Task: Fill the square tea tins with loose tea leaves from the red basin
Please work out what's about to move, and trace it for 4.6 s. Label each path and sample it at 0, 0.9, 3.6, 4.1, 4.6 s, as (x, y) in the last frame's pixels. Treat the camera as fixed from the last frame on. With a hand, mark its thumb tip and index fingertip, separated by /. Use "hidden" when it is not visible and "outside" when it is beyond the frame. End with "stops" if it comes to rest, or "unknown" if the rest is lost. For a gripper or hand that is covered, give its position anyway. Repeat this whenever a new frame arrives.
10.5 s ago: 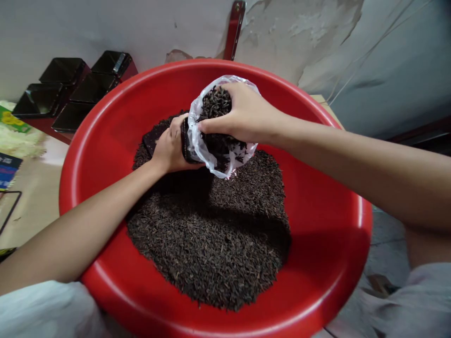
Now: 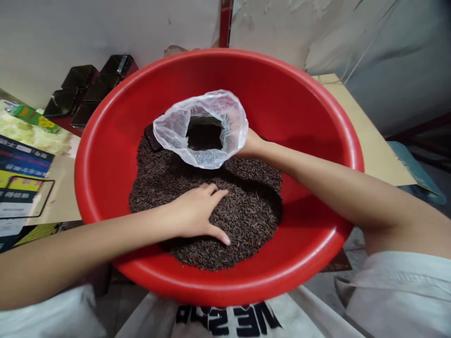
square tea tin lined with a clear plastic bag: (206, 134) (203, 140) (205, 152) (206, 151) hidden
handful of dark tea leaves: hidden hidden (238, 223) (198, 128) hidden
left hand: (227, 234)/(224, 189) (226, 222)/(230, 194) (234, 244)/(240, 216) (213, 142)/(207, 125) (247, 217)/(247, 194)

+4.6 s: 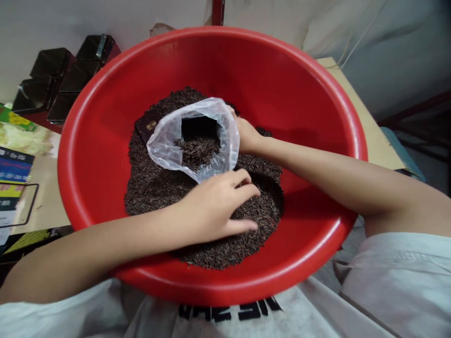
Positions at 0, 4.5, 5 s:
square tea tin lined with a clear plastic bag: hidden (203, 137) (206, 126)
left hand: (252, 215)/(251, 190) (229, 229)/(223, 198) (240, 194)/(243, 161)

